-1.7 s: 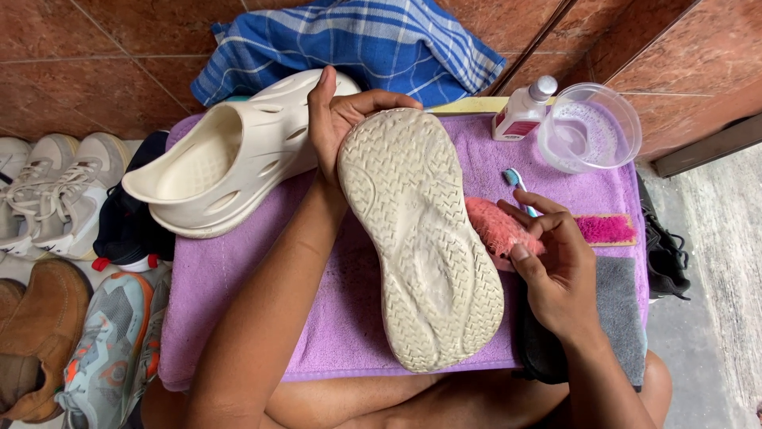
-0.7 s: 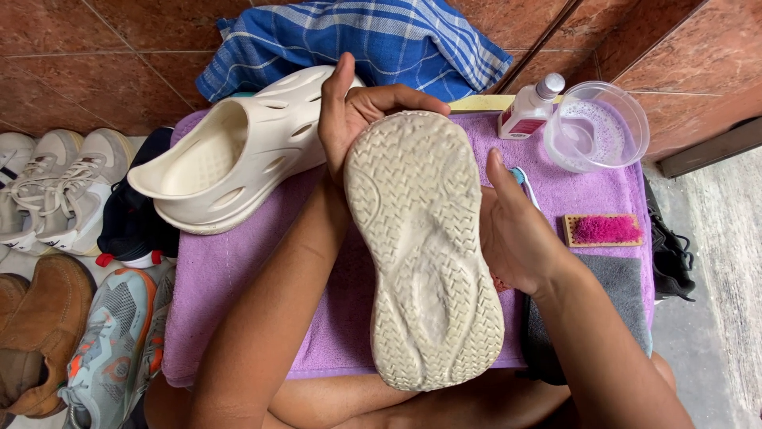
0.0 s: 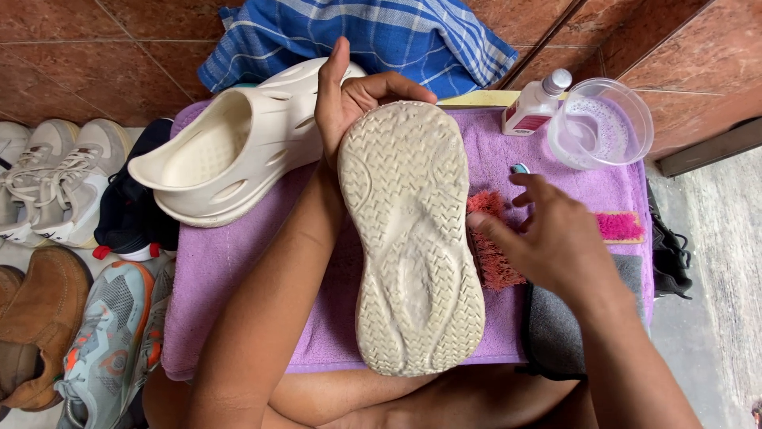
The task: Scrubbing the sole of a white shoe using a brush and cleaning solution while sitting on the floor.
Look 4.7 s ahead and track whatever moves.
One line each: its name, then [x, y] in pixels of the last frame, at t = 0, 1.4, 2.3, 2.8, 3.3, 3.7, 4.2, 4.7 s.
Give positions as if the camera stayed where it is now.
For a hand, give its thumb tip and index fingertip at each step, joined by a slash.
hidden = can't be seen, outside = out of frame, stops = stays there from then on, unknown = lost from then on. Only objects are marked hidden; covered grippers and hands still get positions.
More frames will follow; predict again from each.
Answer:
white foam clog shoe: [412, 238] [437, 247] [435, 241] [432, 249] [434, 248] [432, 244] [437, 246] [443, 250]
pink scrub brush with coral bristles: [492, 242] [506, 189] [459, 242] [489, 260] [471, 262] [453, 267] [479, 245] [502, 128]
left hand: [343, 44]/[425, 99] [382, 57]/[457, 116] stops
right hand: [470, 221]/[510, 176] [504, 228]/[530, 180] [423, 287]/[440, 223] [459, 315]/[460, 252] [443, 322]/[454, 247] [427, 314]/[437, 251] [445, 284]/[475, 224] [447, 152]/[511, 99]

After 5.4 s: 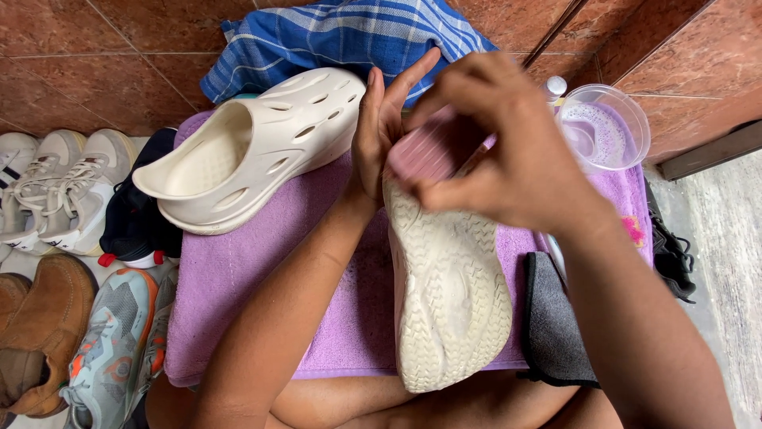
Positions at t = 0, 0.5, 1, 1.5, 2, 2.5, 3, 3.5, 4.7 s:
pink scrub brush with coral bristles: [441, 143] [498, 172] [548, 172] [518, 173] [465, 236] [442, 248] [433, 246] [430, 258] [464, 234]
left hand: [374, 72]/[440, 48] [374, 71]/[445, 54] [373, 71]/[446, 59] [375, 72]/[446, 60] [378, 72]/[449, 62] [384, 72]/[452, 61] [385, 73]/[454, 64] [385, 74]/[452, 63] [382, 77]/[440, 50]
right hand: [416, 189]/[411, 131] [454, 210]/[489, 150] [490, 194]/[557, 141] [460, 196]/[528, 145] [432, 252]/[457, 210] [412, 283]/[436, 216] [402, 284]/[418, 224] [396, 298]/[409, 239] [432, 273]/[459, 208]

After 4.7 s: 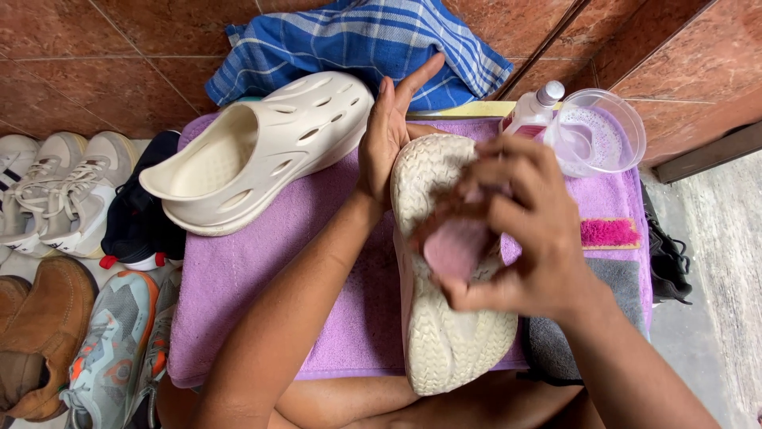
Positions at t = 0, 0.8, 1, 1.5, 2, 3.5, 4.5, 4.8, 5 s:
pink scrub brush with coral bristles: [467, 236] [614, 152] [632, 124] [600, 130] [629, 145] [513, 203] [501, 185] [484, 221] [548, 167]
left hand: [386, 84]/[442, 58] [387, 80]/[451, 67] stops
right hand: [436, 274]/[462, 210] [583, 175]/[633, 122] [610, 144]/[645, 103] [590, 150]/[607, 121] [597, 150]/[634, 137] [451, 267]/[483, 192] [444, 242]/[471, 178] [460, 308]/[455, 234] [490, 225]/[520, 157]

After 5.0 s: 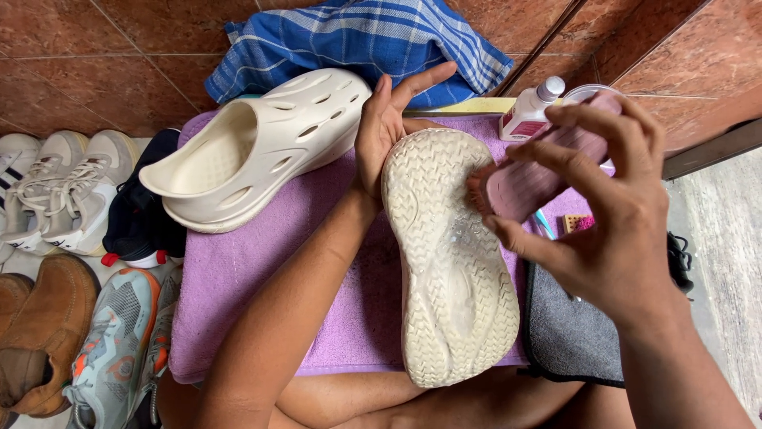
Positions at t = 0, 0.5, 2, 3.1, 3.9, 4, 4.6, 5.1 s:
white foam clog shoe: [450, 256] [448, 257] [456, 258] [447, 253] [447, 251] [445, 245] [449, 247] [378, 183]
pink scrub brush with coral bristles: [548, 161] [551, 150] [491, 128] [551, 236] [504, 213] [456, 274] [525, 278] [538, 235]
left hand: [385, 79]/[451, 67] [386, 81]/[450, 66] [391, 80]/[450, 61] [387, 79]/[449, 63] [383, 79]/[441, 62] [380, 78]/[441, 61] [383, 77]/[446, 63] [211, 27]/outside
right hand: [489, 220]/[520, 151] [489, 216]/[518, 143] [431, 192]/[444, 116] [495, 287]/[519, 246] [439, 263]/[468, 217] [438, 342]/[428, 294] [501, 349]/[514, 284] [574, 251]/[561, 217]

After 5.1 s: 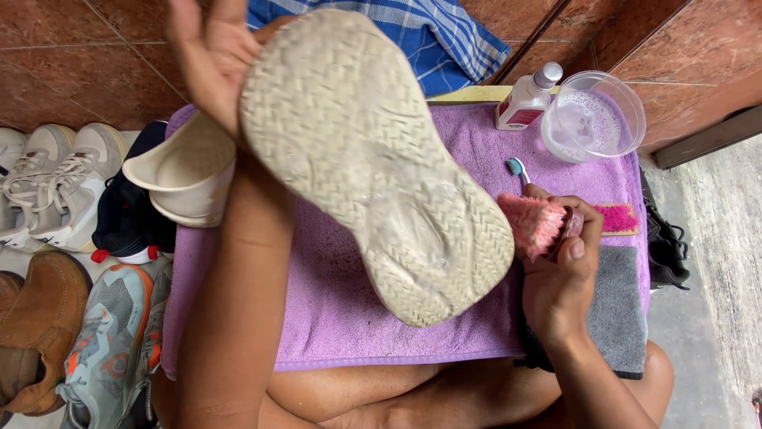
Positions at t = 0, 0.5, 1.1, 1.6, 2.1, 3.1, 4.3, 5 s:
white foam clog shoe: [371, 173] [402, 210] [416, 223] [425, 228] [433, 229] [426, 236] [421, 191] [429, 229]
pink scrub brush with coral bristles: [538, 224] [501, 214] [507, 225] stops
grey and yellow microfiber cloth: [601, 310] [601, 310] [601, 310] [642, 324] [557, 286] [428, 229] [428, 285] [435, 276]
left hand: [190, 5]/outside [309, 24]/[388, 11] [341, 46]/[411, 39] [356, 50]/[425, 45] [356, 48]/[425, 37] [352, 54]/[422, 43] stops
right hand: [575, 240]/[560, 205] [547, 230]/[541, 196] [592, 289]/[617, 243] [641, 297]/[666, 325] unknown

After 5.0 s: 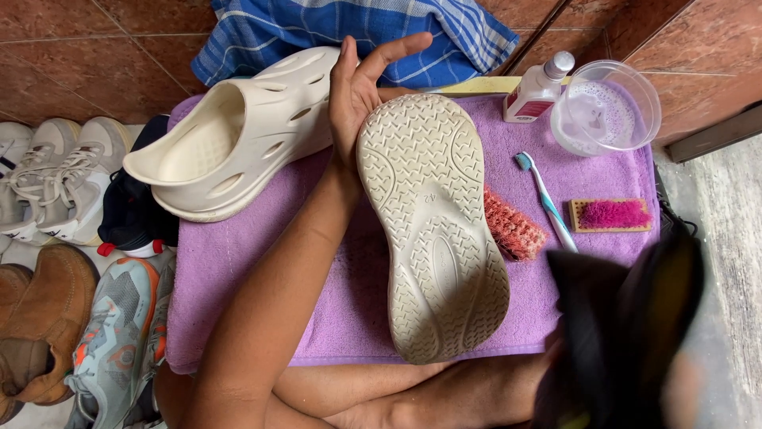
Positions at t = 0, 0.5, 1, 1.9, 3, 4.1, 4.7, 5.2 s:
white foam clog shoe: [431, 226] [418, 194] [429, 222] [444, 276] [430, 225] [427, 227] [427, 222] [432, 224]
grey and yellow microfiber cloth: [441, 277] [447, 271] [578, 309] [415, 146] [669, 255] [444, 381] [594, 327] [578, 328]
left hand: [350, 40]/[427, 36] [348, 42]/[426, 36] [349, 38]/[426, 34] [351, 40]/[425, 28] [347, 39]/[435, 67] [344, 40]/[431, 64] [341, 37]/[428, 61] [354, 41]/[444, 82]

